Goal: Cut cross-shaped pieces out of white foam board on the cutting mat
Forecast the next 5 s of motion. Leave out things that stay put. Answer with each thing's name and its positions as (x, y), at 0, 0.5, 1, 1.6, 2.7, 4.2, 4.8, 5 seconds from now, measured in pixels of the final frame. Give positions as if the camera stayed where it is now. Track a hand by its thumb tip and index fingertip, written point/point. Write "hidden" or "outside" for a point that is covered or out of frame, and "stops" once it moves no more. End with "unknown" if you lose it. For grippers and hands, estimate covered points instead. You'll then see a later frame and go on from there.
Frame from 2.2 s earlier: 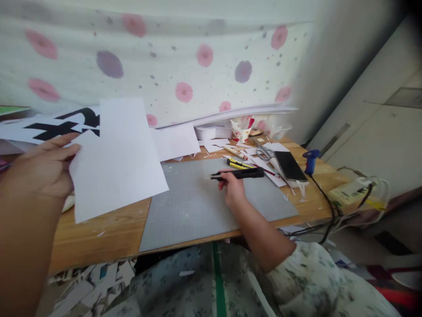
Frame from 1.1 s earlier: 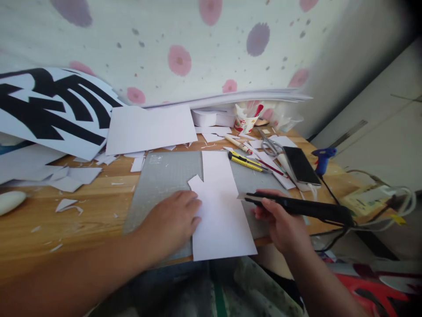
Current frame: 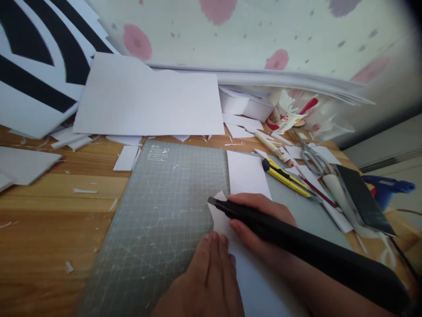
black utility knife: (297, 244) (298, 245) (298, 247) (302, 263) (327, 288) outside outside outside
right hand: (230, 220)/(226, 202) (229, 221)/(226, 201) (230, 221)/(225, 202) (232, 229)/(228, 211) (247, 242)/(241, 228) (274, 270)/(264, 253) (278, 280)/(269, 261) (277, 281)/(268, 262)

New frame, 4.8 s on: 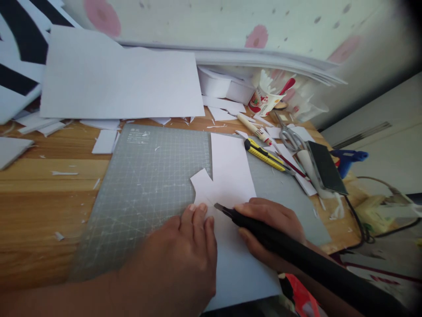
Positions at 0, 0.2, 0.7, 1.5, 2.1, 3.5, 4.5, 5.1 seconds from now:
notched white foam board: (232, 231) (232, 231) (232, 231) (232, 231) (232, 231) (232, 231) outside (217, 258)
black utility knife: (303, 259) (304, 264) (316, 203) (256, 202) (275, 223) (325, 228) outside (294, 215)
left hand: (203, 251)/(210, 223) (210, 253)/(213, 222) (210, 258)/(216, 224) (208, 259)/(217, 232) (215, 272)/(219, 231) (203, 281)/(219, 241) outside (178, 231)/(198, 225)
right hand: (244, 229)/(235, 214) (243, 230)/(234, 215) (234, 188)/(235, 174) (205, 187)/(201, 178) (219, 200)/(213, 194) (261, 204)/(262, 194) (293, 282)/(284, 257) (233, 201)/(233, 187)

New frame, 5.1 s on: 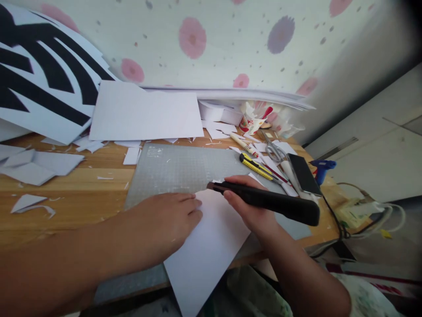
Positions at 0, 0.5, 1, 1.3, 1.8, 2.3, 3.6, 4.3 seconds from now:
black utility knife: (264, 199) (250, 203) (250, 205) (249, 205) (250, 210) (251, 213) (258, 227) (267, 232)
left hand: (186, 221)/(200, 217) (192, 221)/(201, 209) (190, 221)/(200, 210) (189, 223)/(200, 211) (198, 257)/(198, 212) (199, 255)/(199, 211) (196, 252)/(199, 212) (197, 250)/(198, 214)
right hand: (224, 193)/(224, 184) (213, 197)/(210, 187) (213, 198)/(210, 188) (213, 197)/(209, 188) (213, 199)/(209, 192) (216, 201)/(209, 193) (222, 212)/(216, 200) (227, 218)/(224, 208)

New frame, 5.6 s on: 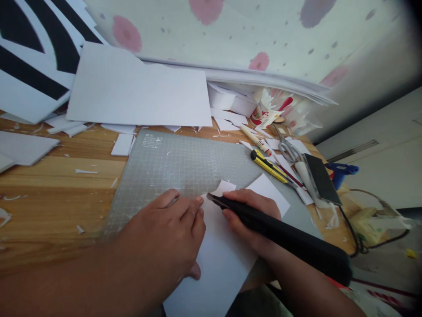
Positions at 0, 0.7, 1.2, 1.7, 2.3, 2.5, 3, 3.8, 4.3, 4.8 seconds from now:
notched white foam board: (224, 246) (224, 246) (229, 275) (217, 264) (238, 272) (248, 276) (240, 229) (240, 242) (235, 221) (230, 211)
black utility knife: (277, 231) (322, 239) (327, 261) (339, 261) (325, 245) (338, 247) (347, 241) (315, 213) (331, 209) (348, 315)
small triangular white foam offcut: hidden (205, 204) (209, 220) (194, 204) (196, 223) (201, 240) (186, 201) (186, 201) (186, 201) (194, 181)
left hand: (203, 269)/(201, 213) (198, 235)/(199, 210) (223, 217)/(212, 200) (211, 203)/(200, 203) (219, 240)/(212, 212) (225, 249)/(219, 211) (188, 166)/(183, 144) (197, 236)/(195, 242) (182, 205)/(188, 201) (186, 189)/(185, 176)
right hand: (227, 211)/(222, 201) (269, 213)/(269, 205) (273, 230)/(269, 218) (296, 235)/(289, 222) (292, 227)/(281, 216) (304, 227)/(292, 214) (313, 222)/(299, 208) (273, 200)/(265, 194) (287, 196)/(284, 191) (288, 288)/(277, 261)

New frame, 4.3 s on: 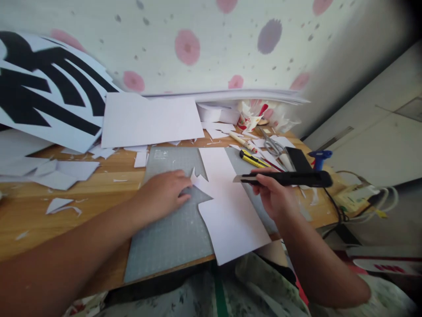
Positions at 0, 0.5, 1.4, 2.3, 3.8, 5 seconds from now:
notched white foam board: (228, 201) (225, 198) (224, 186) stops
black utility knife: (285, 179) (302, 243) (261, 208) (256, 217) (269, 234) (302, 220)
small triangular white foam offcut: (193, 177) (195, 176) (175, 173) stops
left hand: (189, 196)/(193, 194) (190, 186)/(189, 178) (197, 207)/(207, 213) (199, 207)/(201, 208) (183, 207)/(203, 207) (197, 208)/(206, 213)
right hand: (258, 176)/(257, 174) (266, 236)/(261, 224) (222, 203)/(222, 193) (219, 207)/(217, 199) (229, 221)/(222, 209) (270, 209)/(269, 203)

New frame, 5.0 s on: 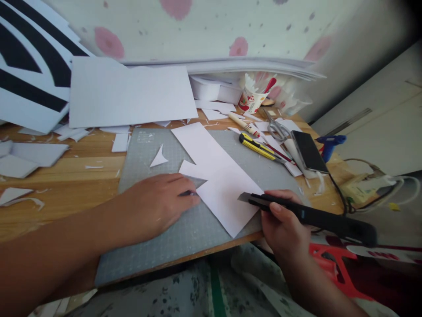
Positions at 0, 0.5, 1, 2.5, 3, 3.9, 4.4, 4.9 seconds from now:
notched white foam board: (219, 176) (219, 176) (193, 179) (161, 187) stops
black utility knife: (309, 217) (328, 223) (293, 173) (283, 231) (284, 238) (288, 258) (285, 265) (285, 265)
left hand: (183, 199)/(195, 205) (192, 200)/(201, 200) (206, 224)/(212, 230) (208, 254)/(217, 213) (206, 254)/(216, 214) (205, 248)/(214, 214) (202, 244)/(212, 201) (185, 198)/(204, 192)
right hand: (269, 202)/(269, 195) (280, 196)/(283, 192) (258, 170)/(257, 165) (238, 208)/(234, 193) (236, 210)/(233, 196) (242, 222)/(237, 209) (246, 230)/(241, 217) (243, 228)/(240, 216)

